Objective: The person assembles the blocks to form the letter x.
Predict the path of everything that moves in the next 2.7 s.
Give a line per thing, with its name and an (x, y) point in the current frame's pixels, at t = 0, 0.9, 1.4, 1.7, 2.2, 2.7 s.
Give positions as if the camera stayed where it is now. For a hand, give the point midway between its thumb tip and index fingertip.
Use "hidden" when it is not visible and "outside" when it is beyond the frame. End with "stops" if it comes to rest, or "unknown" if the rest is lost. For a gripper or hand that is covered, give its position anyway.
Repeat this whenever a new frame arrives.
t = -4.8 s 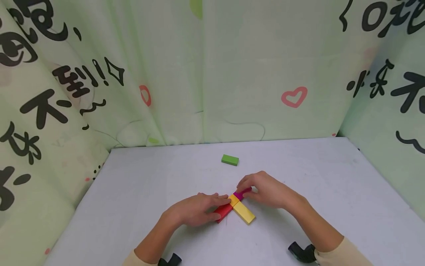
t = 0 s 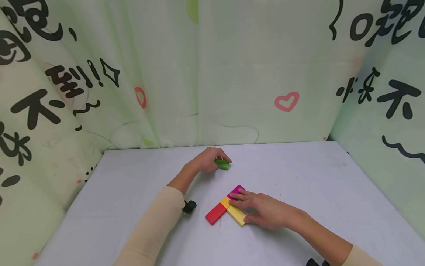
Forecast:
green rectangular block: (222, 164) (219, 176) (218, 183) (218, 187) (217, 192) (217, 193)
left hand: (229, 162) (227, 176) (227, 183) (228, 188) (226, 193) (225, 193)

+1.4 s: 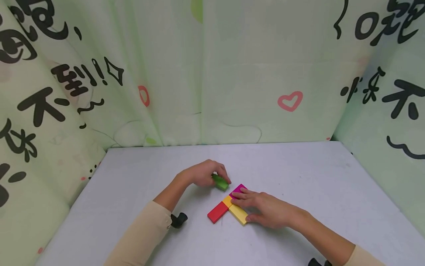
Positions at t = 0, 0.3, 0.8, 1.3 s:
green rectangular block: (220, 182) (220, 186) (219, 191) (219, 192)
left hand: (229, 182) (230, 187) (228, 192) (227, 192)

